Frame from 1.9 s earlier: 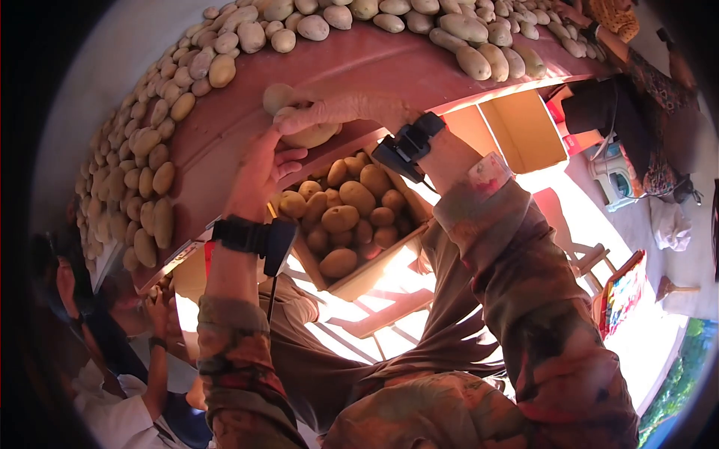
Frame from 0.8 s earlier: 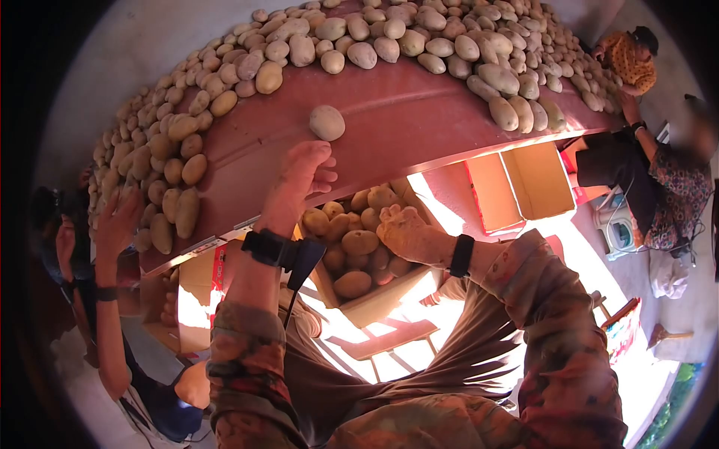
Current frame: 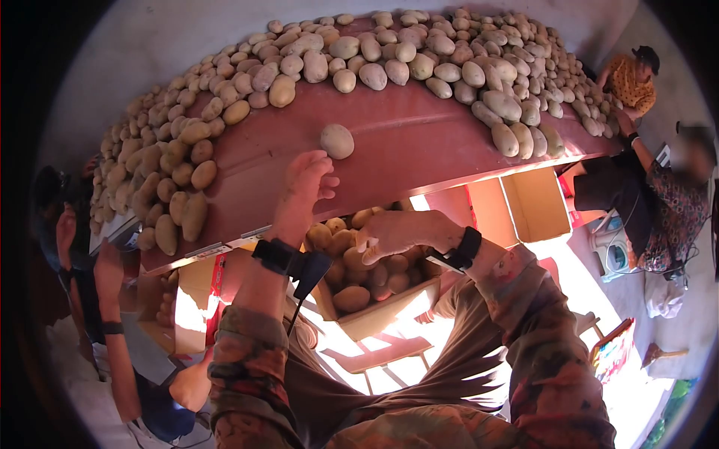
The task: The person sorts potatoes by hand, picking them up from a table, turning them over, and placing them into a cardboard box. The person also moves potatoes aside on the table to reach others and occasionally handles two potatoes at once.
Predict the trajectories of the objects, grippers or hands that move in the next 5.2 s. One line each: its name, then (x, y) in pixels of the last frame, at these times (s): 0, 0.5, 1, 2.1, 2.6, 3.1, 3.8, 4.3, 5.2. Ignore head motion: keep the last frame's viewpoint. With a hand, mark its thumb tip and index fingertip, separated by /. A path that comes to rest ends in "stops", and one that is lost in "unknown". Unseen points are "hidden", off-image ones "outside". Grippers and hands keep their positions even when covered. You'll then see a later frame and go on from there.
round pale potato: (336, 141) (337, 140) (351, 157) hidden hidden hidden hidden hidden hidden
left hand: (326, 160)/(327, 155) (323, 153)/(316, 148) (330, 156)/(334, 154) (309, 157)/(319, 158) (293, 158)/(305, 160) (291, 163)/(302, 165) (303, 157)/(312, 159) (377, 269)/(372, 268) (414, 295)/(411, 297)
right hand: (368, 259)/(379, 253) (344, 147)/(343, 127) (348, 175)/(343, 145) (406, 314)/(396, 302) (412, 298)/(408, 291) (405, 293)/(403, 290) (405, 295)/(409, 293) (410, 279)/(412, 278) (441, 225)/(445, 218)

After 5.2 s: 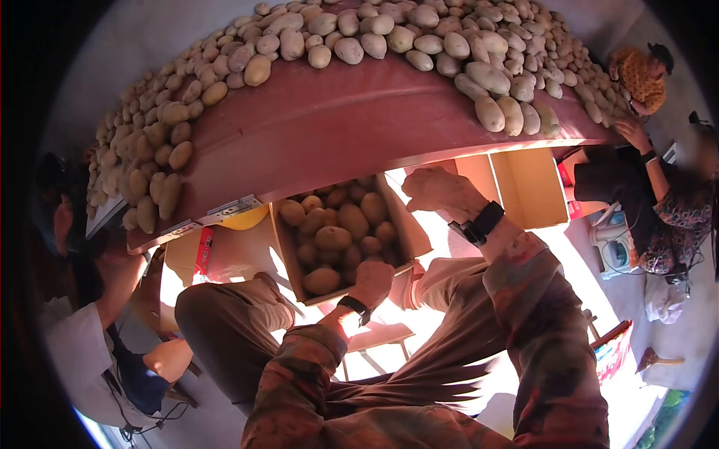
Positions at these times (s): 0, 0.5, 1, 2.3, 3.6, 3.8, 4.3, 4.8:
pinkish oval potato: (349, 51) (349, 51) (349, 51) (349, 51) (341, 54) (345, 55) (345, 61) (346, 121)
left hand: (387, 279)/(384, 281) (377, 292)/(373, 291) (319, 162)/(328, 167) (268, 146)/(284, 146) (256, 138)/(270, 137) (246, 137)/(260, 135) (236, 135)/(250, 132) (243, 133)/(258, 131)
right hand: (414, 205)/(420, 197) (393, 205)/(397, 200) (354, 181)/(361, 175) (318, 148)/(322, 137) (324, 59)/(320, 48) (328, 58)/(326, 49) (334, 70)/(328, 60) (343, 131)/(337, 118)

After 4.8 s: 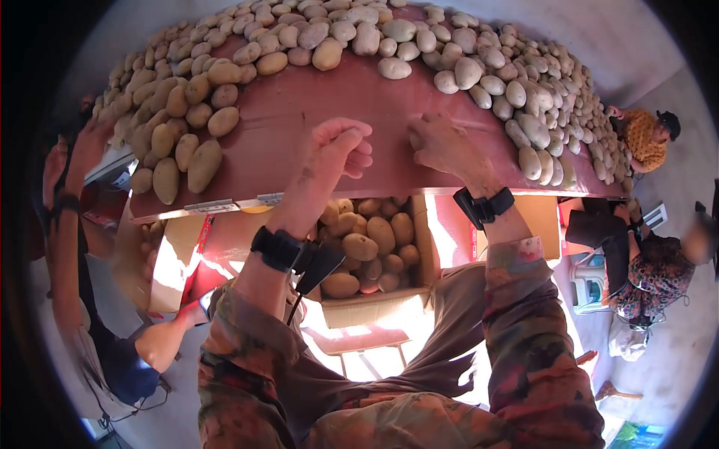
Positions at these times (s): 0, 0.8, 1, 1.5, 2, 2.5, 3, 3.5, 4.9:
pinkish oval potato: (420, 139) (398, 182) (371, 246) (364, 240) hidden hidden hidden hidden hidden
pale oblong potato: (480, 97) (480, 97) (480, 97) (480, 97) (480, 97) (454, 109) (459, 134) (383, 279) hidden
left hand: (356, 129)/(368, 132) (348, 120)/(358, 121) (349, 125)/(360, 127) (356, 126)/(366, 129) (345, 123)/(358, 126) (349, 128)/(359, 133) (341, 121)/(353, 126) (347, 125)/(357, 131) (371, 134)/(381, 138)
right hand: (422, 150)/(417, 136) (404, 200)/(391, 167) (385, 257)/(361, 230) (367, 239)/(364, 234) (410, 153)/(410, 129) (442, 118)/(446, 101) (455, 141)/(448, 135) (404, 280)/(397, 282) (418, 137)/(416, 126)

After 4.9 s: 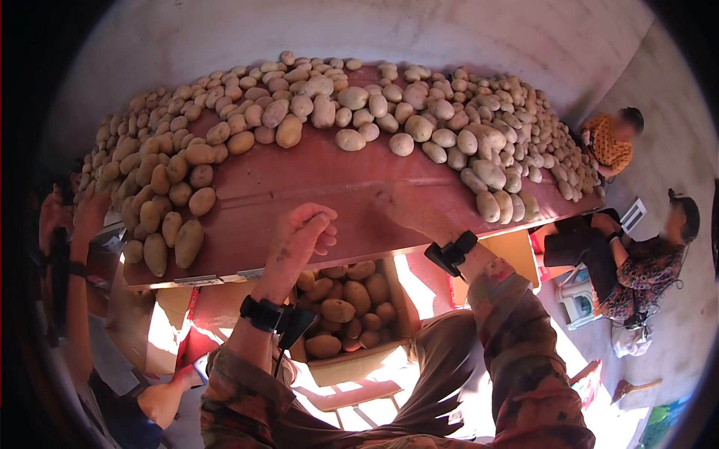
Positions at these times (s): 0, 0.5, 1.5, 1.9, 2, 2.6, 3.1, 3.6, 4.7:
pinkish round potato: (401, 144) (399, 144) (400, 152) (402, 189) (401, 192) (393, 197) (393, 201) (393, 212) (336, 286)
left hand: (325, 215)/(335, 217) (328, 215)/(335, 218) (334, 221)/(337, 224) (347, 228)/(352, 231) (352, 231)/(356, 233) (367, 237)/(370, 239) (342, 238)/(344, 239) (337, 241)/(341, 242) (321, 240)/(322, 238)
right hand: (374, 206)/(371, 195) (394, 157)/(395, 128) (398, 168)/(393, 159) (400, 207)/(399, 193) (398, 209)/(399, 199) (392, 207)/(393, 192) (387, 215)/(387, 194) (386, 221)/(381, 203) (335, 301)/(333, 284)

